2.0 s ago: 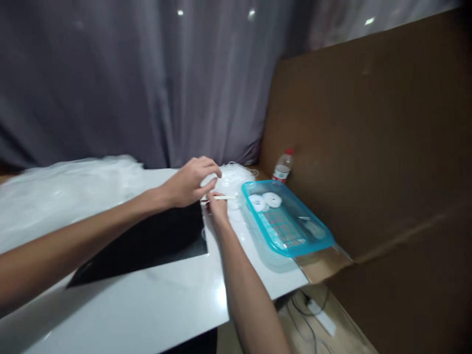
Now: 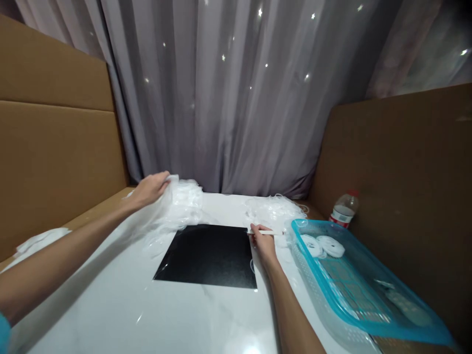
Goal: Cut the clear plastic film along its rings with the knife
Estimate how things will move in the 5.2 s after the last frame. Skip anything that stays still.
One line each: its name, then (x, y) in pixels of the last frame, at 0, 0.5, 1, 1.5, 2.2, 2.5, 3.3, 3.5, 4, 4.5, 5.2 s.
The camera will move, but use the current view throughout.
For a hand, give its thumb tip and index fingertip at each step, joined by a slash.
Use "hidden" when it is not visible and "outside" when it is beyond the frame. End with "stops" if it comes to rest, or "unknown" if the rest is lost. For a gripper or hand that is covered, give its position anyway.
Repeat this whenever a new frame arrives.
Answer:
white pen-shaped craft knife: (265, 232) (263, 232) (238, 237) (241, 239) (236, 236) (206, 249) (229, 210) (246, 201) (190, 245) (168, 252) (208, 232)
clear plastic film sheet with white rings: (168, 197) (182, 156) (191, 217) (209, 217) (174, 223) (149, 224) (158, 225) (144, 236) (131, 237) (100, 254) (106, 243)
left hand: (170, 181)/(169, 183) (168, 117)/(172, 121) (200, 168)/(202, 165) (210, 176)/(214, 176) (169, 159)/(178, 153) (160, 159)/(163, 160) (147, 168)/(138, 177) (134, 164)/(132, 171) (132, 183)/(151, 185) (138, 189)/(152, 181) (111, 162)/(118, 157)
right hand: (250, 223)/(254, 235) (247, 221)/(249, 232) (223, 233)/(223, 241) (216, 237)/(219, 240) (203, 246)/(218, 251) (175, 261)/(192, 260) (196, 202)/(208, 214) (210, 194)/(222, 206) (160, 250)/(170, 255) (121, 252)/(139, 256) (175, 214)/(184, 228)

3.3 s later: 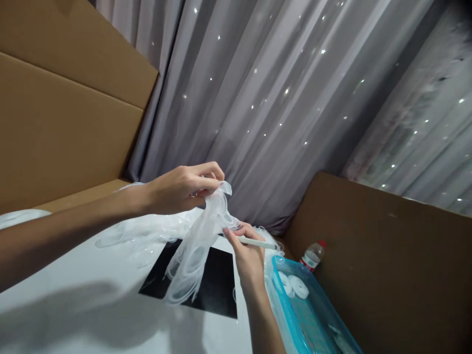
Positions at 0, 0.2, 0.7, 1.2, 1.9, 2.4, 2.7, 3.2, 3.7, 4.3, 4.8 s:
white pen-shaped craft knife: (253, 242) (268, 239) (211, 265) (216, 270) (239, 258) (283, 237) (290, 235) (231, 241) (223, 259) (247, 237) (283, 225)
clear plastic film sheet with white rings: (199, 242) (186, 249) (171, 248) (162, 260) (165, 251) (183, 252) (179, 290) (186, 292) (184, 299) (201, 269) (231, 223)
left hand: (207, 193)/(202, 200) (197, 186)/(196, 193) (191, 201)/(206, 208) (202, 210)/(209, 205) (205, 191)/(205, 187) (185, 211)/(201, 173) (185, 233)/(191, 199) (178, 238)/(177, 231) (183, 234)/(181, 234) (194, 208)/(192, 208) (206, 198)/(210, 191)
right hand: (226, 227)/(232, 240) (239, 224)/(244, 236) (182, 264)/(192, 271) (177, 262)/(186, 268) (212, 235)/(214, 248) (247, 231)/(252, 246) (260, 255)/(267, 261) (219, 233)/(220, 246) (219, 250)/(218, 250) (243, 230)/(242, 230) (274, 209)/(273, 210)

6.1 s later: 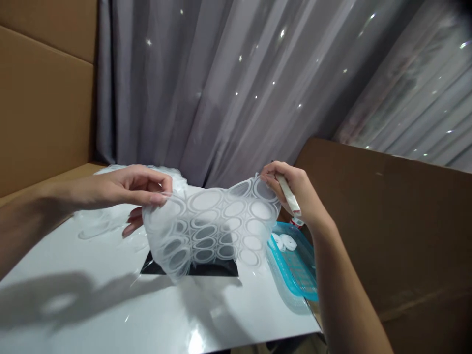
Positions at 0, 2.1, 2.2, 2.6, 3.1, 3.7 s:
white pen-shaped craft knife: (286, 193) (365, 218) (335, 220) (245, 219) (241, 223) (251, 227)
clear plastic film sheet with white rings: (210, 226) (191, 261) (184, 270) (192, 262) (190, 261) (195, 255)
right hand: (262, 176)/(260, 180) (311, 204)/(315, 203) (283, 206)/(286, 208) (239, 215)/(239, 218) (236, 216)/(235, 218) (246, 217)/(242, 213)

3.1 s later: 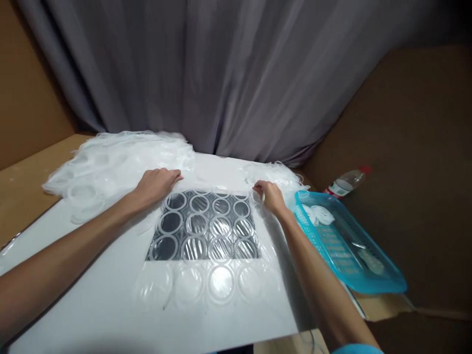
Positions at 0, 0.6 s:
white pen-shaped craft knife: (262, 195) (278, 202)
left hand: (185, 177)/(176, 181) (196, 190)/(196, 179)
right hand: (256, 187)/(255, 189) (271, 190)/(265, 184)

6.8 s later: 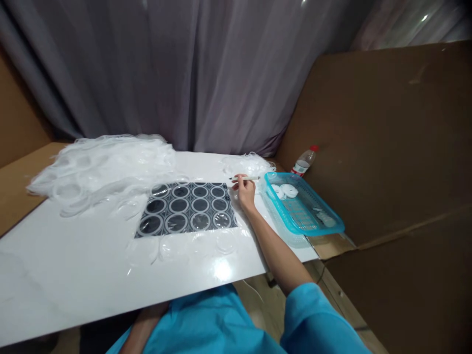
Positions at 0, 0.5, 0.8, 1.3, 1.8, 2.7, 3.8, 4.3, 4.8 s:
white pen-shaped craft knife: (245, 179) (244, 180) (248, 177) (266, 231) (267, 237) (269, 242) (258, 253) (278, 203) (271, 191)
small clear plastic ring piece: hidden hidden hidden hidden hidden hidden (244, 247) (252, 231) (282, 194)
right hand: (240, 175)/(235, 178) (239, 176)/(234, 181) (244, 172)/(241, 180) (254, 231)/(254, 235) (253, 238)/(253, 243) (250, 242)/(248, 247) (248, 246)/(243, 248) (267, 201)/(264, 205) (259, 193)/(258, 196)

